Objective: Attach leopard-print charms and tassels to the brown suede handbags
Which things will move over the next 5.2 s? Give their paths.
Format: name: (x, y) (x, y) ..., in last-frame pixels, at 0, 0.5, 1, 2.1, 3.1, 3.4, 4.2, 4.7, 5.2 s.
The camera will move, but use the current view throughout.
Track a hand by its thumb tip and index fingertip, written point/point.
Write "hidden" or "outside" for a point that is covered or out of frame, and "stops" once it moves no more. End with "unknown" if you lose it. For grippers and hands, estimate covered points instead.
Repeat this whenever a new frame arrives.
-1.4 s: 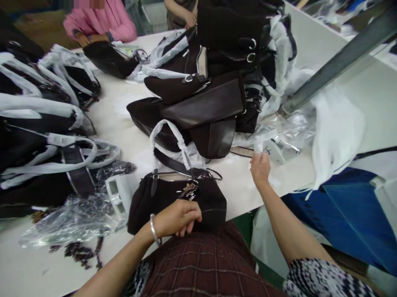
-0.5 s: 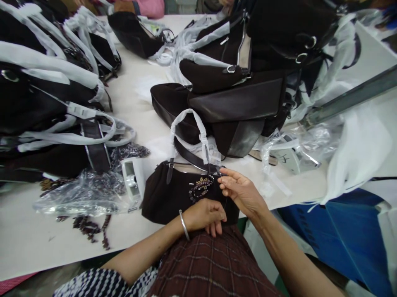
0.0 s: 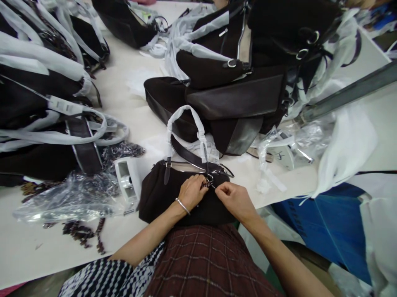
left hand: (206, 188)/(205, 185) (205, 191)/(208, 185) (204, 191)/(207, 185) (205, 187)/(208, 183) (202, 187)/(198, 180) (203, 182)/(206, 176) (203, 184)/(206, 182) (204, 184)/(204, 183) (202, 180)/(202, 183)
right hand: (220, 190)/(218, 194) (217, 186)/(215, 190) (216, 185)/(215, 188) (212, 184)/(211, 187) (205, 191)/(205, 186) (210, 187)/(211, 190) (211, 184)/(210, 188) (209, 181)/(207, 185) (206, 182)/(205, 185)

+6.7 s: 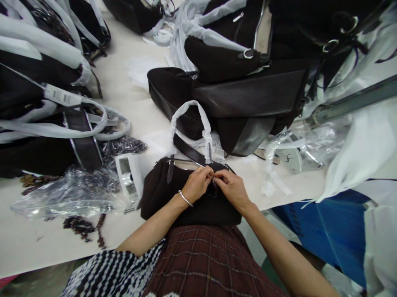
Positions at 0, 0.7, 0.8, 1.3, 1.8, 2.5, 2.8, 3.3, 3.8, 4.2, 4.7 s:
leopard-print charm with braided loop: (213, 184) (213, 186) (214, 186) (214, 188) (216, 188) (221, 192) (221, 192) (224, 192) (221, 187) stops
left hand: (210, 177)/(213, 177) (209, 179)/(209, 184) (209, 178)/(208, 184) (207, 178)/(208, 182) (213, 177)/(213, 179) (218, 180)/(216, 183) (219, 181)/(218, 184) (219, 181)/(220, 182) (219, 175)/(218, 177) (217, 178)/(217, 180) (215, 175)/(217, 179)
right hand: (216, 179)/(214, 178) (217, 177)/(216, 175) (215, 174)/(213, 176) (217, 178)/(213, 174) (219, 177)/(216, 176) (221, 180)/(218, 178) (224, 181)/(220, 178) (226, 182)/(221, 178) (223, 176)/(220, 172) stops

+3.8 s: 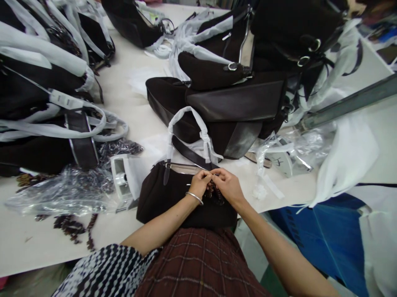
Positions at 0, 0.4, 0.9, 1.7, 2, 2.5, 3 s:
left hand: (210, 177)/(210, 179) (209, 180)/(209, 182) (207, 177)/(209, 181) (211, 176)/(213, 174) (218, 175)/(216, 178) (214, 173)/(212, 177) (210, 169)/(209, 174)
right hand: (214, 177)/(211, 174) (218, 177)/(212, 177) (216, 177)/(211, 178) (217, 176)/(215, 178) (225, 170)/(223, 170) (221, 172)/(220, 170) (217, 170)/(218, 168)

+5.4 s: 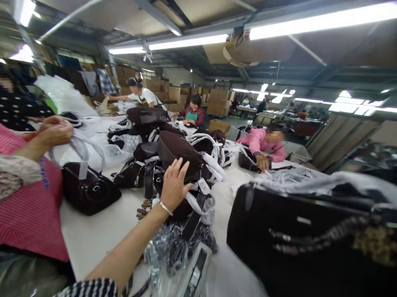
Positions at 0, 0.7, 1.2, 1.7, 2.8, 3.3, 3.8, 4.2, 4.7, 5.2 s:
brown suede handbag with wrapped strap and tag: (180, 155) (171, 133) (207, 202) outside outside outside outside outside outside outside
left hand: (191, 185)/(189, 165) (172, 127)/(167, 124) unknown

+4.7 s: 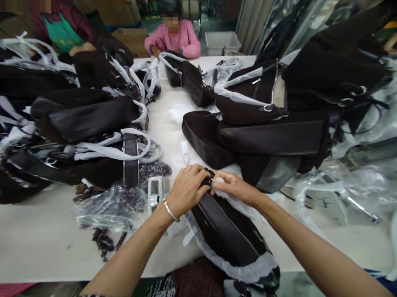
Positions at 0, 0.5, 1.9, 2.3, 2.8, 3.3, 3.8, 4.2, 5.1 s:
brown suede handbag with wrapped strap and tag: (230, 229) (228, 227) (228, 224) (229, 225) (233, 227) (231, 220) (232, 221) (236, 221) (236, 222)
left hand: (210, 186)/(211, 179) (210, 185)/(214, 181) (215, 190)/(216, 184) (213, 197)/(212, 185) (218, 193)/(215, 184) (211, 184)/(210, 177) (211, 188)/(207, 181) (213, 189)/(207, 185) (206, 188)/(206, 183)
right hand: (214, 183)/(215, 183) (220, 186)/(221, 181) (219, 188)/(223, 187) (220, 190)/(222, 191) (214, 183)/(218, 185) (217, 185)/(219, 194) (212, 173)/(213, 178) (211, 174)/(220, 177) (212, 184)/(208, 176)

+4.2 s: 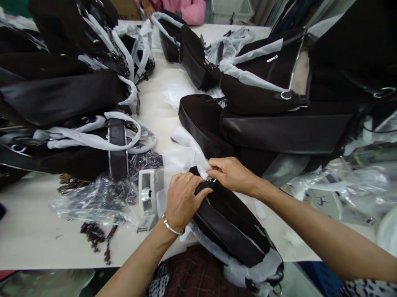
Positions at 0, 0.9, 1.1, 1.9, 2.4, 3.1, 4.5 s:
brown suede handbag with wrapped strap and tag: (234, 229) (234, 229) (234, 228) (233, 226) (235, 221) (233, 217) (234, 213)
left hand: (211, 189)/(205, 184) (203, 188)/(203, 182) (203, 190)/(202, 184) (202, 189)/(198, 186) (203, 187)/(201, 184) (203, 182)/(203, 178) (206, 181)/(205, 178)
right hand: (209, 173)/(219, 176) (210, 184)/(206, 174) (209, 185)/(205, 174) (207, 183)/(196, 178) (210, 182)/(207, 183) (214, 181)/(214, 182) (216, 181)/(218, 184)

